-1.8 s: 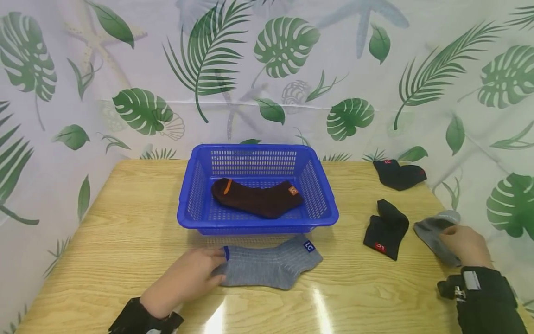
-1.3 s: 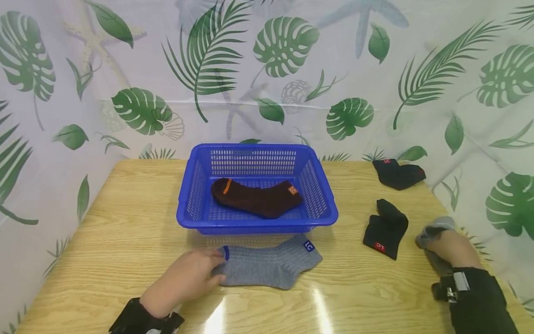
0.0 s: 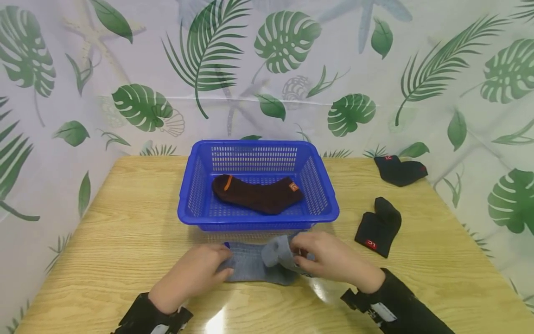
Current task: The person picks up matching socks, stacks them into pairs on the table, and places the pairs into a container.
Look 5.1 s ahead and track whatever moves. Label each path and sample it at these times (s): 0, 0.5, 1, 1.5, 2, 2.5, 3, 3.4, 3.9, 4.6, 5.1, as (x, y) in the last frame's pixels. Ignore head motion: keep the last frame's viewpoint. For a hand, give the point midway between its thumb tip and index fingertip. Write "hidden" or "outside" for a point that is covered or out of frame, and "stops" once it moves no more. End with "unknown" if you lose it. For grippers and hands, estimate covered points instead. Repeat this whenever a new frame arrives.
gray sock with blue logo: (280, 254) (272, 271) (281, 283) (277, 297) (276, 275) (275, 263) (269, 262) (269, 252) (272, 250) (272, 260) (271, 261)
left hand: (244, 254) (253, 251) (289, 253) (281, 265) (262, 244) (255, 245) (239, 264) (237, 251) (242, 227) (246, 236) (244, 243)
right hand: (301, 251) (289, 275) (303, 284) (304, 294) (318, 266) (315, 241) (313, 273) (319, 251) (323, 222) (316, 225) (313, 226)

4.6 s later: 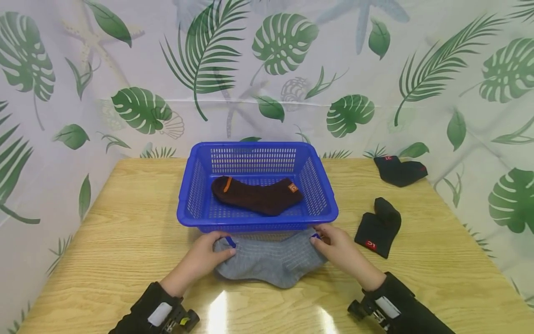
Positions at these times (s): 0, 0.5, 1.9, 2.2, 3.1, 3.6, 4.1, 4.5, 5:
gray sock with blue logo: (271, 261) (270, 262) (270, 261) (270, 261) (270, 263) (270, 263) (271, 266) (273, 258) (264, 188)
gray sock with blue logo: hidden hidden hidden hidden (269, 265) (269, 266) (269, 269) (274, 264) (266, 194)
left hand: (245, 238) (243, 244) (262, 275) (245, 267) (232, 246) (238, 249) (235, 251) (233, 235) (225, 172)
right hand: (315, 226) (313, 227) (290, 283) (308, 261) (319, 240) (316, 243) (319, 244) (324, 233) (316, 174)

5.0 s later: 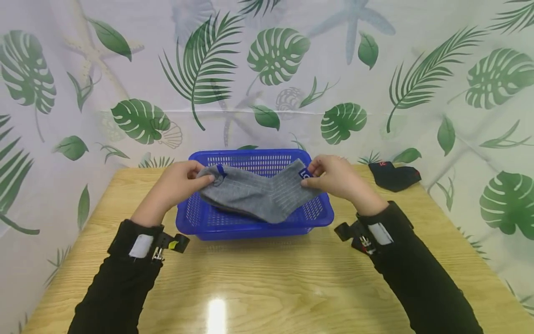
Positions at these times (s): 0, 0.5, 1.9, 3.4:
gray sock with blue logo: (260, 194) (254, 179) (257, 200) (255, 200)
gray sock with blue logo: (259, 199) (254, 183) (257, 204) hidden
left hand: (222, 179) (225, 160) (230, 187) (259, 206)
right hand: (311, 180) (297, 169) (296, 188) (270, 207)

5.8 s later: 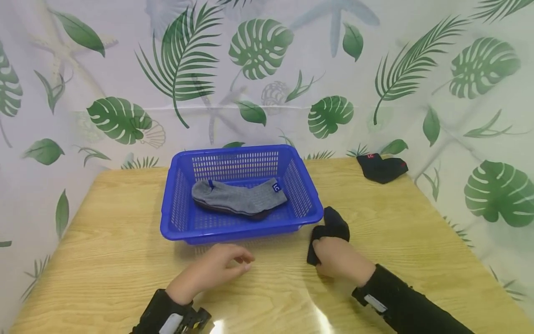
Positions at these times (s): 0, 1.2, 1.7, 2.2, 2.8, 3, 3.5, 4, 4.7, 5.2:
navy sock with red logo: (330, 231) (260, 265) (256, 262) stops
navy sock with red logo: (382, 169) (382, 169) (382, 169) (382, 169) (382, 169) (382, 169) (382, 169) (382, 168) (346, 210) (327, 241)
left hand: (262, 255) (248, 262) (260, 275) (250, 283) (246, 280) (248, 280) (251, 276) (250, 281) (245, 283) (246, 283)
right hand: (324, 253) (312, 283) (278, 290) (281, 301) (290, 292) (295, 277) (361, 188) (362, 181) (335, 244) (323, 267)

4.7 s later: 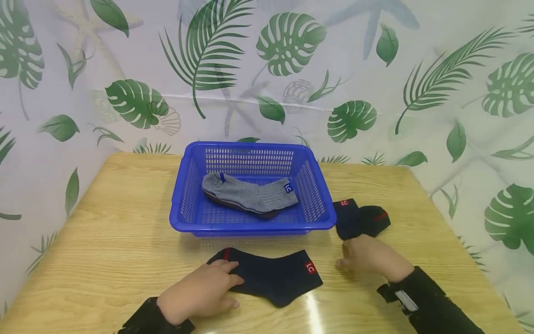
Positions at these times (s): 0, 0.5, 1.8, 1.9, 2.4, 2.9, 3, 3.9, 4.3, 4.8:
navy sock with red logo: (359, 221) (339, 252) (332, 264) (329, 266) (305, 284) (275, 266) (273, 267) (265, 276) (263, 271) (263, 271)
left hand: (252, 284) (252, 284) (278, 262) (284, 258) (288, 239) (247, 244) (241, 241) (236, 248) (254, 261) (259, 295)
right hand: (343, 253) (330, 276) (335, 244) (336, 240) (336, 237) (315, 235) (311, 238) (306, 257) (292, 265) (286, 314)

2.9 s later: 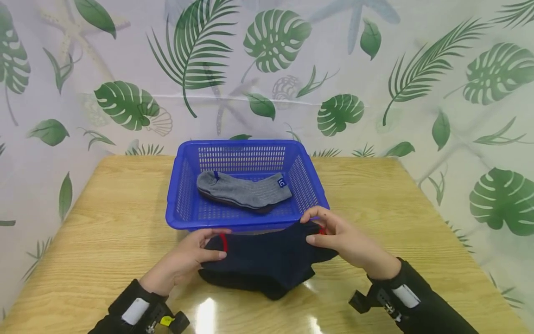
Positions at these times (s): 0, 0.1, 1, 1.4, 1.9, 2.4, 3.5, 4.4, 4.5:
navy sock with red logo: (263, 287) (263, 287) hidden hidden hidden hidden (259, 275) (256, 176) (252, 171)
navy sock with red logo: (270, 257) (268, 259) (261, 269) (259, 264) (259, 264) (259, 264) (259, 270) (255, 170) (252, 164)
left hand: (242, 238) (237, 236) (232, 244) (251, 255) (257, 287) (246, 273) (225, 251) (226, 144) (225, 139)
right hand: (308, 225) (305, 229) (301, 249) (288, 257) (283, 304) (292, 269) (308, 250) (300, 162) (294, 158)

